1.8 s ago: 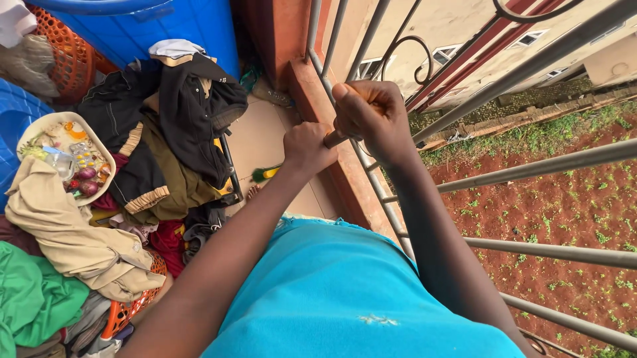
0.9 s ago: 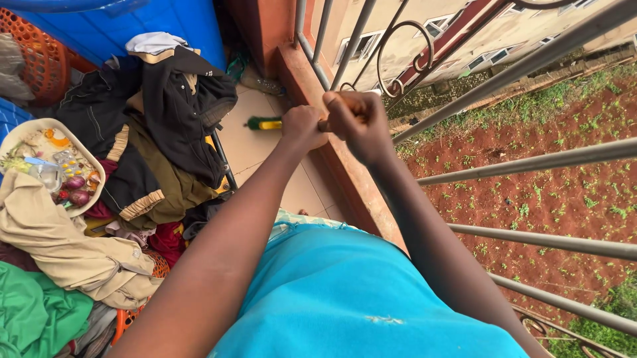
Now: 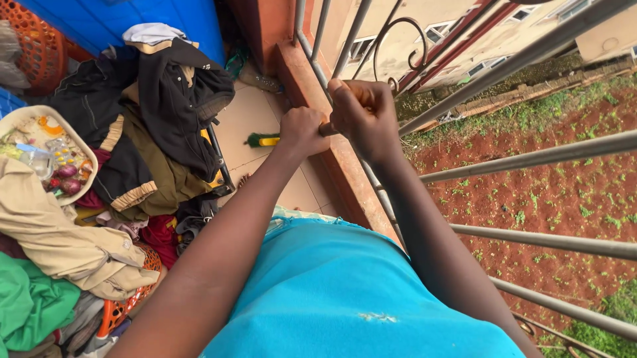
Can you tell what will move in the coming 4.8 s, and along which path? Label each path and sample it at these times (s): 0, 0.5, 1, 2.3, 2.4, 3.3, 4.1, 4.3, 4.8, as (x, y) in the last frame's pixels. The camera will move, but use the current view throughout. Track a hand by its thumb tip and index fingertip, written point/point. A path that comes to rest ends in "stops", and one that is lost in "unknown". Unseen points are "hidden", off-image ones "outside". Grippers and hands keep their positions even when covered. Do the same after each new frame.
green and yellow broom with wooden handle: (325, 129) (339, 131) (342, 137) (329, 129) (337, 131) (339, 140) (311, 166) (305, 170) (287, 178)
left hand: (327, 131)/(322, 129) (335, 134)/(330, 133) (342, 138)/(332, 140) (331, 127)/(327, 130) (341, 134)/(337, 134) (342, 146)/(333, 145) (312, 169)/(307, 173) (308, 171)/(302, 174) (294, 181)/(291, 180)
right hand: (336, 82)/(353, 119) (352, 55)/(361, 103) (349, 69)/(369, 107) (337, 74)/(356, 112) (347, 70)/(364, 110) (345, 70)/(365, 111) (305, 108)/(330, 150) (315, 118)/(335, 159) (282, 134)/(301, 173)

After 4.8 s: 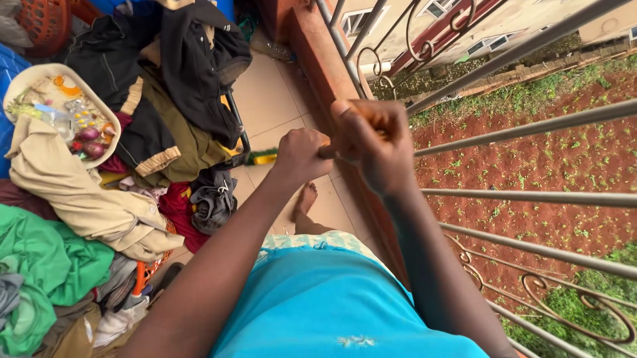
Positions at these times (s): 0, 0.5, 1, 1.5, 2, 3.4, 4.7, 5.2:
green and yellow broom with wooden handle: (325, 152) (324, 189) (337, 230) (329, 230) (338, 222) (384, 228) (424, 260) (422, 229)
left hand: (324, 157)/(320, 156) (327, 186)/(323, 185) (338, 214)/(333, 216) (330, 218)/(324, 220) (337, 210)/(332, 208) (378, 216)/(371, 210) (402, 239)/(395, 238) (406, 215)/(404, 213)
right hand: (343, 104)/(356, 147) (346, 152)/(356, 198) (382, 207)/(385, 252) (358, 195)/(368, 235) (365, 202)/(374, 246) (432, 238)/(425, 266) (511, 268)/(491, 292) (490, 239)/(476, 267)

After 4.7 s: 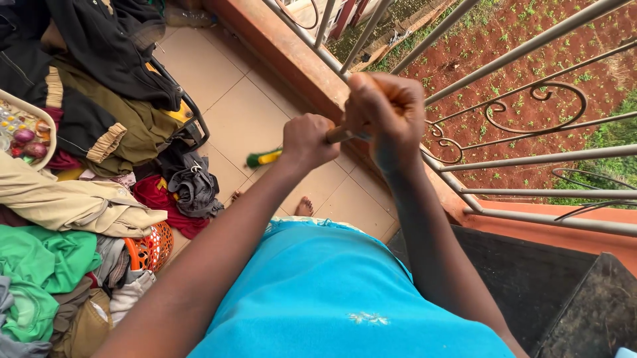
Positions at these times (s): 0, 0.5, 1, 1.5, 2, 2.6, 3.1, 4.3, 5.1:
green and yellow broom with wooden handle: (334, 135) (336, 114) (364, 114) (353, 112) (344, 115) (372, 131) (350, 131) (381, 167) (384, 184)
left hand: (333, 138)/(327, 140) (336, 118)/(334, 117) (366, 116)/(355, 126) (357, 108)/(346, 122) (353, 113)/(340, 117) (372, 131)/(365, 136) (357, 130)/(345, 131) (377, 169)/(368, 169) (376, 182)/(367, 182)
right hand: (360, 77)/(361, 114) (364, 77)/(369, 114) (419, 40)/(413, 89) (396, 41)/(399, 85) (374, 76)/(375, 114) (430, 76)/(424, 119) (376, 114)/(369, 144) (436, 136)/(424, 174) (454, 152)/(436, 189)

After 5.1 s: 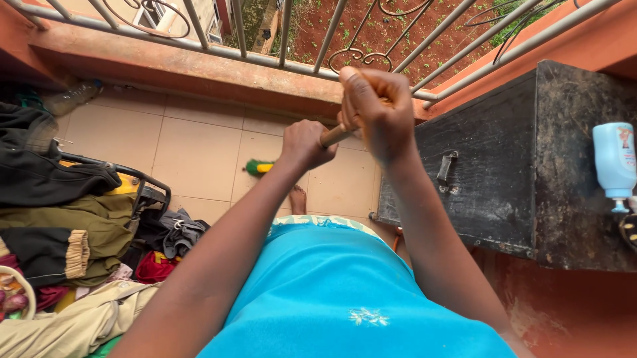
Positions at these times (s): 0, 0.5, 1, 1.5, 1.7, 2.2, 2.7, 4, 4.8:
green and yellow broom with wooden handle: (329, 138) (327, 138) (337, 141) (371, 148) (371, 146) (351, 129) (387, 129) (353, 130) (364, 133)
left hand: (331, 142)/(324, 147) (331, 141)/(322, 141) (341, 144)/(334, 141) (363, 149)/(357, 154) (364, 146)/(356, 152) (348, 120)/(339, 129) (377, 136)/(373, 134) (349, 130)/(342, 128) (356, 140)/(353, 136)
right hand: (346, 70)/(356, 112) (344, 84)/(353, 122) (362, 103)/(372, 141) (416, 96)/(423, 138) (421, 88)/(425, 132) (382, 105)/(386, 137) (425, 85)/(426, 122) (375, 111)/(386, 142) (392, 94)/(403, 131)

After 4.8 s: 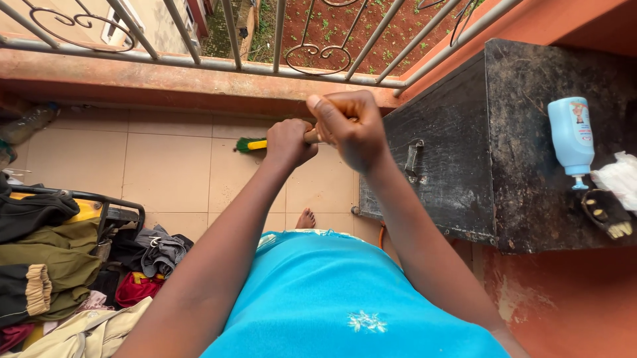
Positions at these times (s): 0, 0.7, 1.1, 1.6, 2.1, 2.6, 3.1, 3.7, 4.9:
green and yellow broom with wooden handle: (311, 137) (293, 151) (281, 163) (270, 164) (260, 154) (246, 144) (259, 148) (263, 152) (292, 172)
left hand: (312, 143)/(310, 139) (299, 155)/(297, 156) (290, 166)/(285, 169) (281, 167)/(277, 168) (283, 162)/(273, 156) (273, 156)/(267, 147) (277, 150)/(279, 141) (275, 155)/(284, 144) (311, 175)/(303, 169)
right hand: (315, 98)/(333, 133) (298, 93)/(312, 143) (276, 101)/(293, 151) (250, 107)/(273, 152) (236, 92)/(255, 129) (217, 114)/(225, 101) (238, 115)/(249, 117) (263, 130)/(273, 165) (298, 128)/(298, 168)

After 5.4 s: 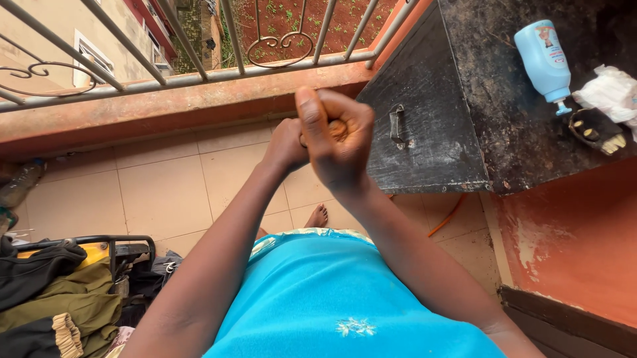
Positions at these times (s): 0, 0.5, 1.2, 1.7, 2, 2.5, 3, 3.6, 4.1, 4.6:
green and yellow broom with wooden handle: (304, 140) (329, 127) (316, 136) (318, 134) (318, 134) (320, 134) (320, 136) (317, 139) (317, 137) (310, 125)
left hand: (322, 141)/(311, 141) (330, 143)/(323, 141) (333, 139)/(323, 135) (334, 136)/(322, 138) (335, 136)/(324, 137) (336, 137)/(327, 137) (335, 138)/(325, 138) (335, 140)/(323, 139) (334, 136)/(323, 136) (317, 121)/(314, 108)
right hand: (305, 93)/(316, 134) (304, 90)/(316, 127) (316, 73)/(322, 114) (318, 69)/(327, 110) (318, 70)/(328, 109) (324, 71)/(330, 111) (323, 74)/(329, 114) (317, 80)/(322, 118) (318, 86)/(329, 122) (295, 79)/(314, 102)

